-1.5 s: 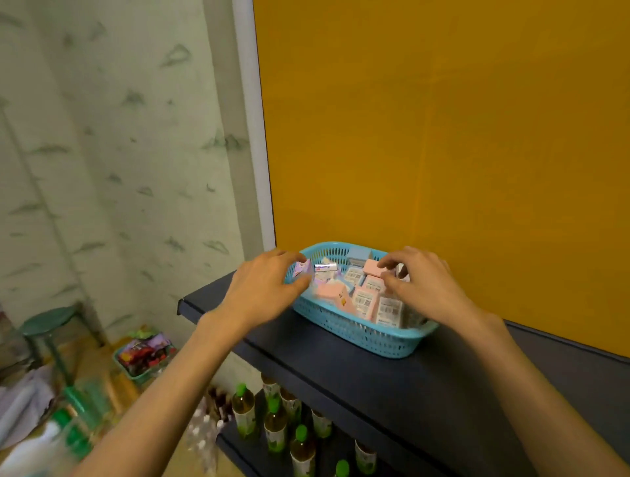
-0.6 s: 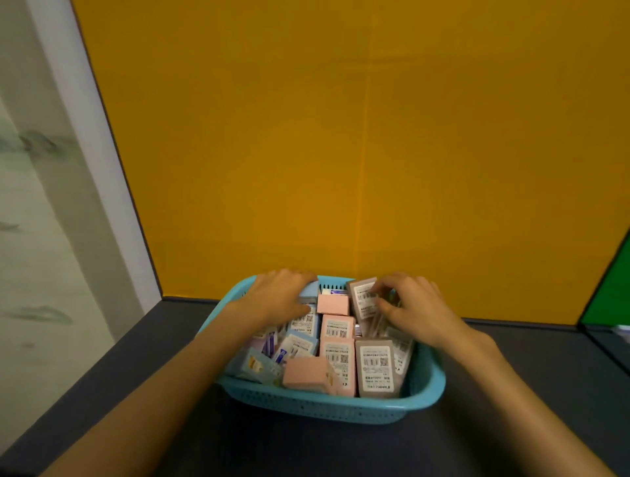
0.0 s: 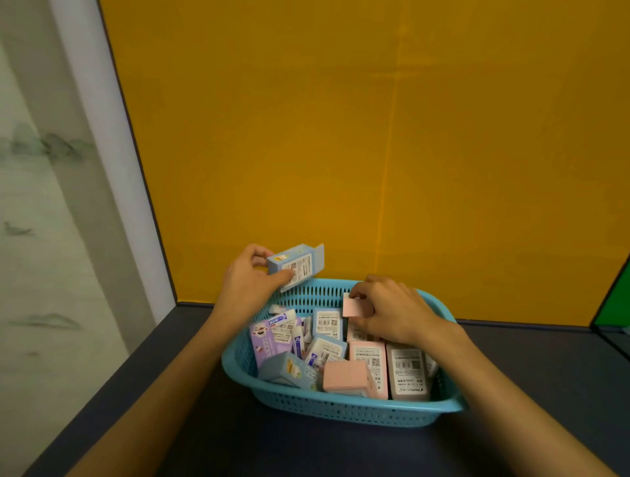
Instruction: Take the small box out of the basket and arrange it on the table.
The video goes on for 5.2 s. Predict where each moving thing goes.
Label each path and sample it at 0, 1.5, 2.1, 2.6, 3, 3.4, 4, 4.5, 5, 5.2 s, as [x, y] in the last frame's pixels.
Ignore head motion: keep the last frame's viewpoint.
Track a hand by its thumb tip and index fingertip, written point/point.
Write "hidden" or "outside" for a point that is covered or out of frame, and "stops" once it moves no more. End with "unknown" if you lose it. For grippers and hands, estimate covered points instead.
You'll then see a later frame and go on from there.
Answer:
light blue small box: [296, 266] [289, 268] [309, 270] [377, 265] [564, 308] outside outside outside outside outside
pink small box: [356, 307] [399, 251] [396, 264] [461, 285] outside outside outside outside outside outside
left hand: [292, 270]/[274, 260] [280, 251]/[305, 260] [313, 278]/[311, 269] [379, 274]/[375, 258] [571, 310]/[549, 294] outside outside outside outside outside
right hand: [349, 314]/[349, 288] [386, 250]/[388, 240] [404, 252]/[388, 251] [454, 293]/[449, 277] outside outside outside outside outside outside

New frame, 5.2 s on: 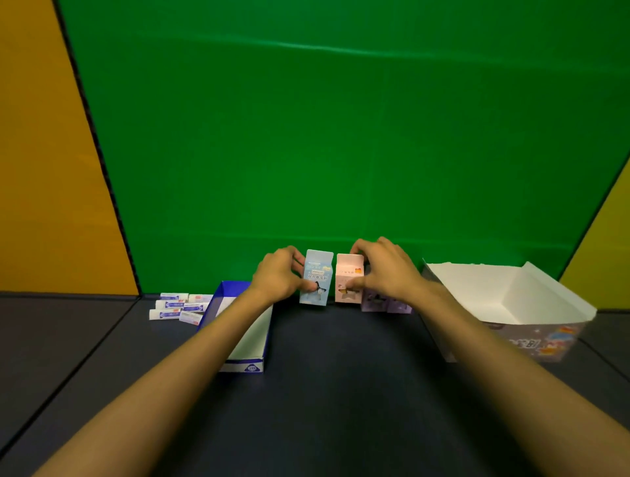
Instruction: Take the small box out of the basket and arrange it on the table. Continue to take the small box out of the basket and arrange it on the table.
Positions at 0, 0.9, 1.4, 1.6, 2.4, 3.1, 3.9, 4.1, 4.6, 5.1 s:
light blue small box: [317, 278] [332, 286] stops
pink small box: [348, 278] [354, 284] stops
left hand: [317, 290]/[304, 268] [312, 280]/[303, 266] [113, 323]/[94, 290] outside outside outside outside outside outside outside
right hand: [347, 286]/[354, 259] [328, 274]/[326, 257] [147, 310]/[144, 285] [14, 342]/[18, 311] outside outside outside outside outside outside

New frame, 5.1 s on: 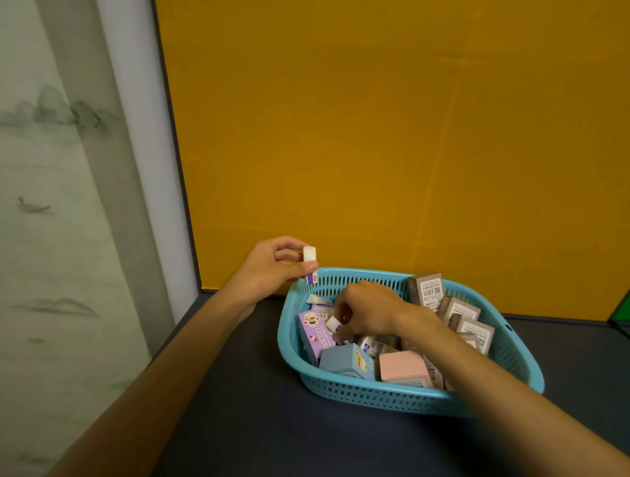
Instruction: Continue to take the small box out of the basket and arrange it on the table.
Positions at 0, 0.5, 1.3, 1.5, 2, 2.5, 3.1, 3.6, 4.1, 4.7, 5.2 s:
white eraser with blue sleeve: [310, 265] [337, 273] outside outside outside outside outside outside outside outside hidden
white eraser with blue sleeve: [334, 324] [371, 300] outside outside outside outside outside outside outside outside hidden
left hand: [315, 266]/[311, 251] [339, 282]/[341, 267] outside outside outside outside outside outside outside outside/[615, 443] outside/[436, 440]
right hand: [329, 338]/[339, 321] [363, 308]/[363, 296] outside outside outside outside outside outside outside outside [557, 396]/[535, 374]

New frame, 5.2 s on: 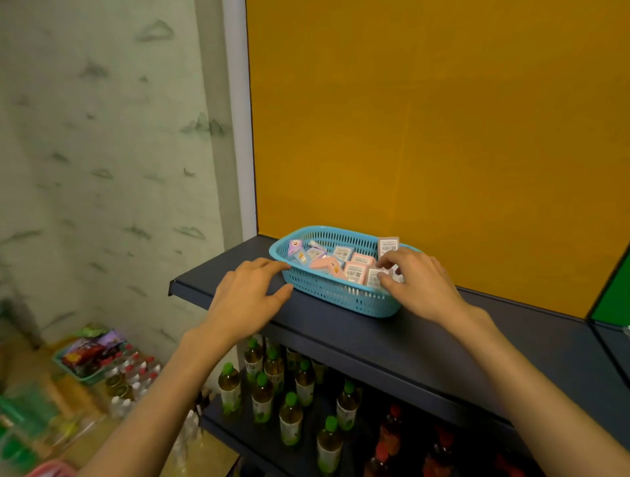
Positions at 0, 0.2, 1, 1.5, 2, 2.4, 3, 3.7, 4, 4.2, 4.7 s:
purple small box: [295, 247] [295, 247] [297, 252] [312, 225] [307, 210] [295, 200] [295, 202] [306, 201] [325, 211] [366, 228] outside
pink small box: [327, 266] [327, 266] [327, 266] [327, 266] [339, 263] [357, 218] [362, 208] [347, 217] [361, 231] [411, 258] outside
left hand: [293, 281]/[290, 258] [282, 258]/[281, 240] [292, 252]/[309, 246] [305, 227]/[305, 223] [300, 208]/[311, 211] [299, 207]/[305, 208] [298, 221]/[304, 208] [303, 210]/[310, 208] [318, 218]/[333, 214] [358, 232]/[377, 231] outside
right hand: [378, 274]/[378, 266] [360, 252]/[360, 247] [364, 246]/[364, 243] [320, 243]/[324, 244] [331, 253]/[335, 257] [369, 220]/[366, 209] [350, 220]/[365, 211] [343, 217]/[349, 221] [358, 234]/[366, 228] [408, 262]/[416, 253] outside

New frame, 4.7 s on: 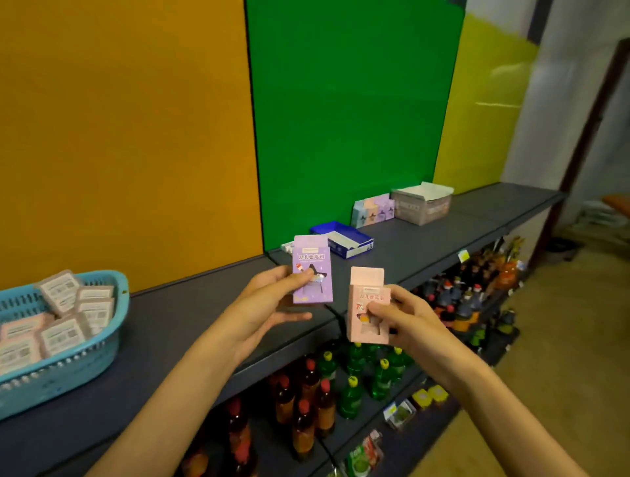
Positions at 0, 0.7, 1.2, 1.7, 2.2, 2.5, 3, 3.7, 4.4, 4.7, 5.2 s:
purple small box: [312, 269] [396, 234] [380, 212] [369, 220] stops
pink small box: [368, 307] [456, 260] [424, 217] [390, 213] [380, 212] stops
left hand: [313, 273]/[318, 271] [407, 238]/[400, 230] [393, 212]/[381, 204] [379, 221]/[368, 214] [374, 217]/[363, 212] [374, 204]/[365, 200] [352, 234]/[333, 226] [243, 331]/[208, 312] outside outside outside
right hand: [370, 307]/[363, 298] [458, 263]/[456, 253] [427, 221]/[425, 207] [393, 215]/[390, 202] [384, 213]/[379, 198] [385, 197]/[379, 191] [356, 226]/[344, 219] [259, 301]/[243, 289] [48, 305]/[39, 291] [39, 304]/[39, 300] [32, 305]/[31, 304]

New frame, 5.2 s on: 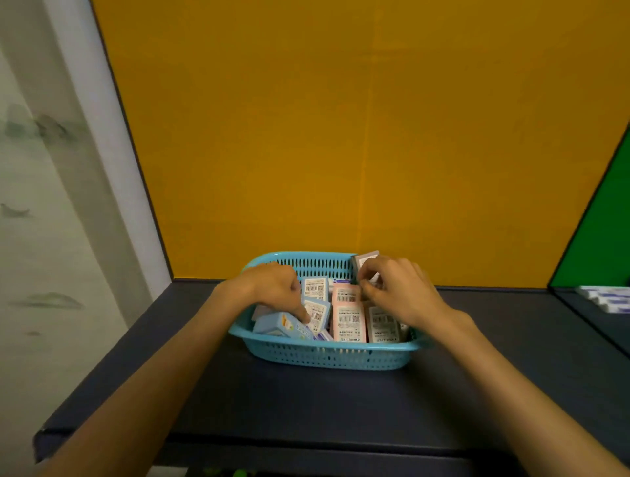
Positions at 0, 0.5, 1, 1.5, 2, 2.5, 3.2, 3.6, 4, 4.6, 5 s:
white eraser with blue sleeve: hidden hidden [295, 277] [319, 271] [512, 339] outside outside outside outside outside hidden
white eraser with blue sleeve: [326, 335] [326, 335] [324, 335] [357, 291] [570, 368] outside outside outside outside outside hidden
left hand: [312, 321]/[288, 309] [307, 316]/[292, 306] [295, 285]/[294, 275] [326, 279]/[327, 265] [526, 356]/[521, 339] outside outside outside outside outside/[629, 298] outside/[624, 286]
right hand: [363, 281]/[361, 279] [333, 308]/[334, 309] [320, 336]/[325, 332] [339, 296]/[352, 295] [560, 377]/[557, 365] outside outside outside outside outside outside

